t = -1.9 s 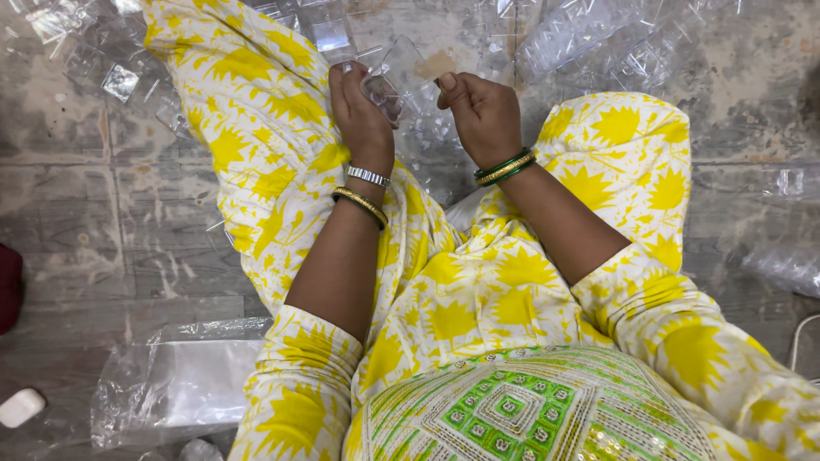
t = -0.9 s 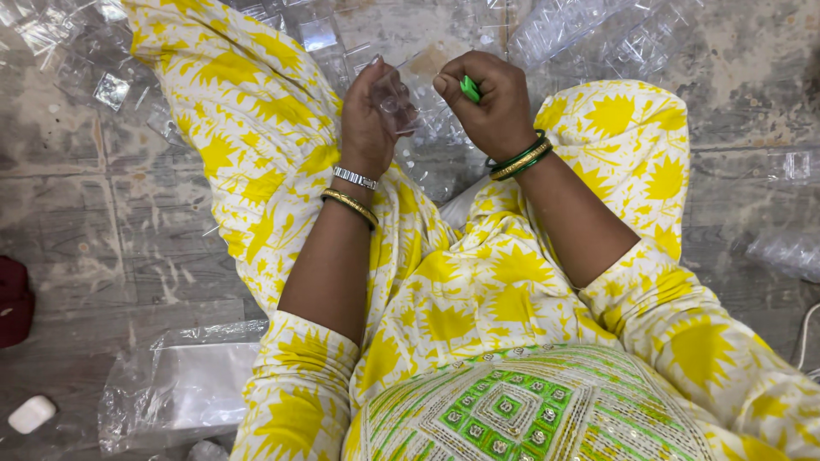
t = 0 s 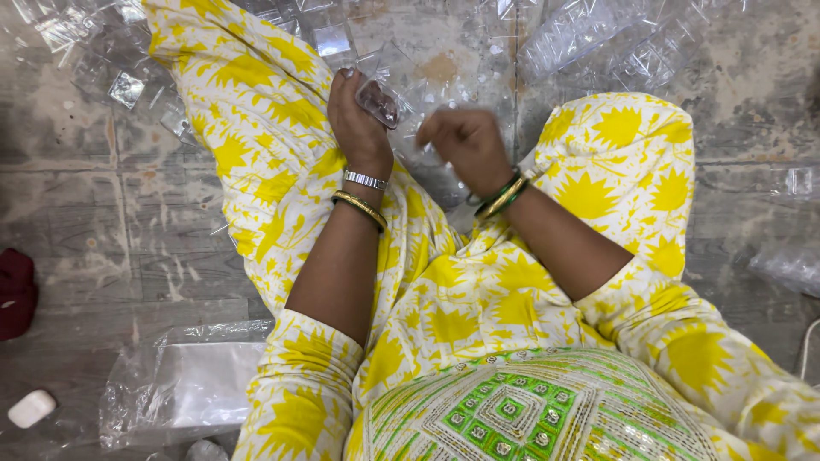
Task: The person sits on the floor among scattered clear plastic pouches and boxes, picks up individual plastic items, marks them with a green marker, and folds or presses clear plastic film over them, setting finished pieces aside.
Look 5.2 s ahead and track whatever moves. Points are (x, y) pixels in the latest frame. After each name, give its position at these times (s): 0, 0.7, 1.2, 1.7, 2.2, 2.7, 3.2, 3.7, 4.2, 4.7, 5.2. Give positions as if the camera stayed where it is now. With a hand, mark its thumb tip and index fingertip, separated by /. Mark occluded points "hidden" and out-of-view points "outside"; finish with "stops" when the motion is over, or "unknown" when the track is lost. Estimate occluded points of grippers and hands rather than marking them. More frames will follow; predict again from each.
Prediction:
green marker-like craft knife: hidden (465, 92) (466, 96) (467, 101) (652, 29) (638, 43) (460, 91) (440, 98) stops
long stack of clear plastic boxes: (579, 32) (579, 32) (579, 32) (579, 32) (579, 32) (579, 32) (579, 32) (591, 18) (705, 18) (806, 195) (803, 204)
left hand: (352, 74)/(366, 80) (373, 74)/(383, 92) (349, 70)/(361, 85) (345, 72)/(358, 86) (351, 65)/(374, 68) (350, 68)/(355, 74) (347, 73)/(348, 78) (345, 68)/(345, 76) (343, 77)/(340, 80) (351, 82)/(348, 83) (365, 79)/(360, 78)
right hand: (425, 124)/(425, 146) (435, 90)/(449, 103) (444, 81)/(438, 103) (426, 106)/(435, 108) outside/(640, 34) (639, 24)/(637, 17) (449, 98)/(469, 74) (522, 41)/(600, 13) (629, 19)/(720, 21) (740, 201)/outside (698, 185)/(708, 185)

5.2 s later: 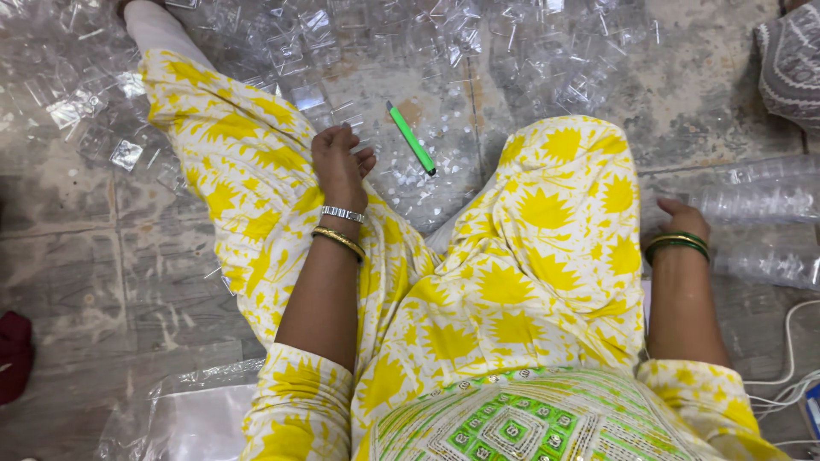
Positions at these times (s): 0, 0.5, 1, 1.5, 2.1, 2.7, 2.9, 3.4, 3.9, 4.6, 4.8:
green marker-like craft knife: (411, 138) (411, 138) (411, 138) (411, 138) (408, 130) (470, 104) (446, 138) (436, 120) (428, 122) (423, 125) (415, 129)
small clear plastic box: hidden hidden (466, 86) (420, 137) (406, 145) (399, 156) (413, 168) (383, 150) (377, 151) (357, 141) (360, 138)
left hand: (345, 128)/(341, 128) (352, 122)/(347, 125) (353, 128)/(351, 129) (394, 123)/(405, 103) (375, 124)/(380, 137) (374, 130)/(386, 137) (397, 134)/(408, 158) (354, 119)/(369, 145) (358, 121)/(375, 143) (332, 121)/(348, 138) (329, 120)/(346, 142)
right hand: (663, 197)/(674, 196) (489, 63)/(525, 12) (453, 105)/(469, 64) (429, 91)/(403, 120) (408, 153)/(415, 128) (448, 126)/(455, 116) (423, 148)/(436, 144) (415, 132)/(427, 140) (430, 118)/(444, 141) (427, 120)/(439, 145) (421, 126)/(433, 152)

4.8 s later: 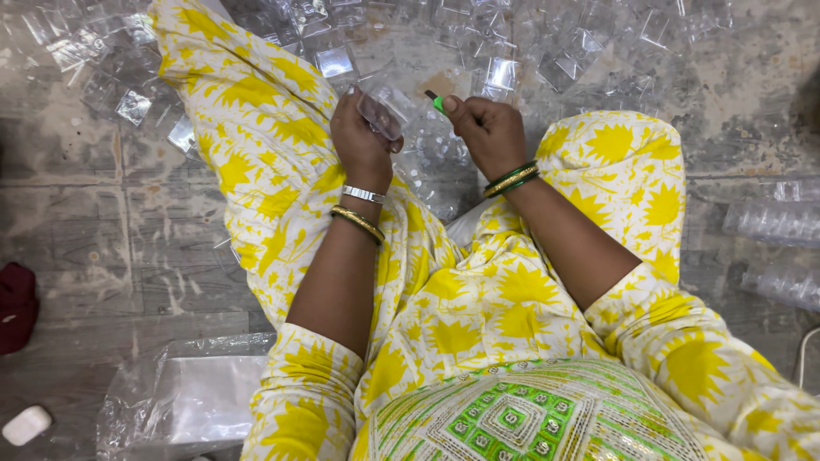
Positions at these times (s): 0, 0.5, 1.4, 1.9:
green marker-like craft knife: (442, 106) (482, 96) (466, 102) (410, 143)
small clear plastic box: (383, 111) (431, 123) (388, 123) (371, 114)
left hand: (351, 88)/(367, 114) (407, 95)/(408, 100) (365, 94)/(371, 109) (341, 89)/(357, 103)
right hand: (450, 104)/(458, 133) (452, 112)/(455, 117) (440, 114)/(447, 136) (423, 144)/(427, 163)

